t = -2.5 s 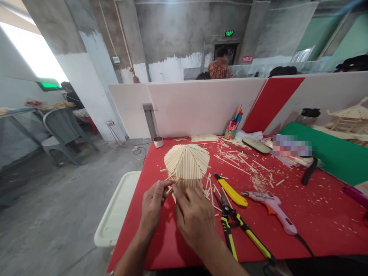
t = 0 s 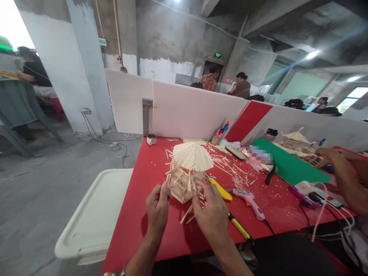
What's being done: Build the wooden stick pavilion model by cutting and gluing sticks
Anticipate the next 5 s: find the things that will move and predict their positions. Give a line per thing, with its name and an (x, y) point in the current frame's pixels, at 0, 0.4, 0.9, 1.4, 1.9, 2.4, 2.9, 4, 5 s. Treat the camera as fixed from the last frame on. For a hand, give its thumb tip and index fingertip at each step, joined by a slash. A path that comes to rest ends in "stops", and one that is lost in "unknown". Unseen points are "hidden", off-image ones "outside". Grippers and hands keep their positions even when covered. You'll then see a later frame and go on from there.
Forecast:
left hand: (167, 183)/(170, 196) (179, 189)/(180, 186) (181, 192)/(182, 193) (180, 194)/(186, 200) (195, 188)/(198, 186) (196, 187)/(199, 186) (197, 187)/(197, 186) (196, 187)/(196, 181) (195, 187)/(196, 181)
right hand: (197, 190)/(197, 181) (202, 199)/(205, 185) (202, 194)/(205, 189) (212, 196)/(205, 191) (205, 184)/(200, 183) (204, 183)/(199, 183) (204, 184)/(198, 183) (204, 184)/(197, 179) (204, 184)/(197, 179)

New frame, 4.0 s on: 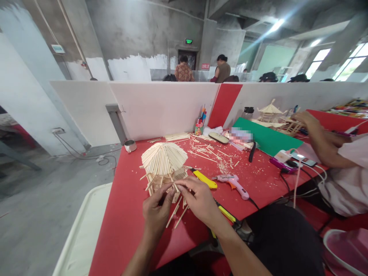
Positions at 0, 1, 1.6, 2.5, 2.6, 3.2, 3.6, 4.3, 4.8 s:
left hand: (172, 191)/(173, 184) (172, 191)/(173, 184) (172, 191)/(173, 184) (173, 191)/(173, 184) (172, 191)/(173, 184) (173, 191)/(173, 184) (173, 191)/(173, 184) (170, 192)/(171, 185) (161, 207)/(160, 202)
right hand: (179, 186)/(172, 183) (179, 186)/(172, 183) (180, 187)/(172, 184) (179, 187)/(172, 183) (180, 187)/(172, 183) (180, 186)/(172, 183) (180, 186)/(171, 183) (181, 186)/(173, 183) (195, 187)/(188, 183)

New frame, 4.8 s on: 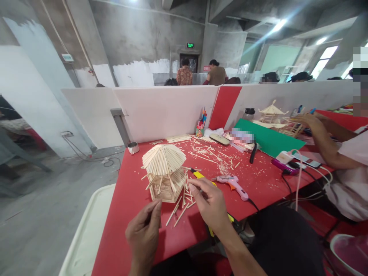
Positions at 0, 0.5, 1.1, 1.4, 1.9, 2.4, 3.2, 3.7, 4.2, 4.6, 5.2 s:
left hand: (160, 205)/(160, 201) (180, 215)/(181, 228) (176, 206)/(170, 196) (170, 198)/(170, 195) (174, 194)/(176, 193) (174, 194)/(177, 193) (173, 194)/(175, 193) stops
right hand: (192, 186)/(186, 183) (188, 227)/(177, 223) (188, 199)/(180, 195) (185, 191)/(180, 189) (181, 191)/(176, 190) stops

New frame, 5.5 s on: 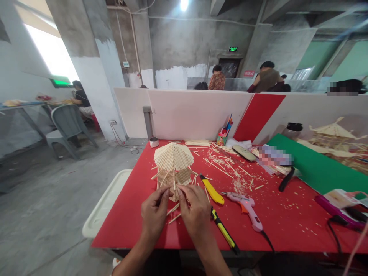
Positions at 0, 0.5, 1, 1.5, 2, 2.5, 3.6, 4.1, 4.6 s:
left hand: (168, 191)/(171, 188) (170, 201)/(172, 210) (172, 204)/(171, 213) (169, 204)/(166, 216) (165, 209)/(165, 216) (158, 210)/(163, 215) (168, 215)/(169, 226) (171, 207)/(169, 226) (174, 208)/(174, 212)
right hand: (182, 191)/(177, 186) (184, 205)/(178, 213) (178, 210)/(174, 223) (192, 210)/(188, 211) (186, 218)/(182, 221) (175, 223)/(172, 225) (176, 219)/(171, 222) (180, 212)/(178, 214) (192, 217)/(187, 216)

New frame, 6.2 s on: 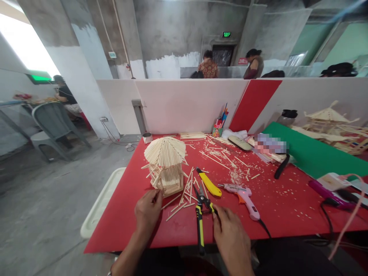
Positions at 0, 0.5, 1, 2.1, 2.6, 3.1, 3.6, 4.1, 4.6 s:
left hand: (161, 190)/(162, 195) (158, 191)/(160, 197) (158, 193)/(159, 196) (157, 199)/(157, 188) (169, 207)/(171, 209) (172, 210)/(173, 217) (167, 207)/(170, 212) (163, 206)/(167, 208) (167, 203)/(170, 208)
right hand: (217, 213)/(213, 205) (217, 214)/(214, 206) (217, 215)/(213, 205) (216, 214)/(213, 205) (209, 209)/(207, 205) (190, 200)/(188, 202) (186, 200)/(185, 200) (187, 197)/(186, 198) (182, 203)/(178, 202)

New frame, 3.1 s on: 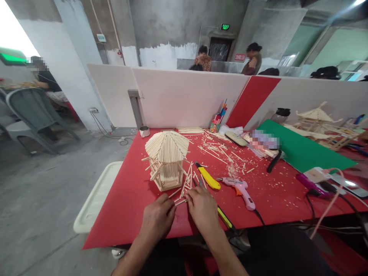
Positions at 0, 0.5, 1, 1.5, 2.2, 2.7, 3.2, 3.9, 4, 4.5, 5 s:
short wooden stick piece: hidden hidden hidden hidden (161, 192) (159, 192) (159, 181) (158, 182) (158, 183) (171, 208) (192, 202)
left hand: (173, 204)/(173, 211) (168, 201)/(170, 205) (164, 200)/(166, 202) (167, 197)/(170, 202) (160, 194)/(160, 196) (156, 190)/(159, 196) (153, 187)/(158, 183) (153, 186)/(158, 182) (154, 187)/(157, 184) (163, 194)/(163, 197) (163, 186)/(159, 185)
right hand: (190, 194)/(187, 196) (186, 193)/(184, 194) (187, 191)/(186, 192) (183, 197)/(179, 195) (166, 201)/(161, 195) (165, 199)/(158, 190) (163, 190)/(159, 186) (161, 188)/(158, 183) (161, 191)/(157, 186) (179, 207)/(174, 202) (197, 207)/(194, 203)

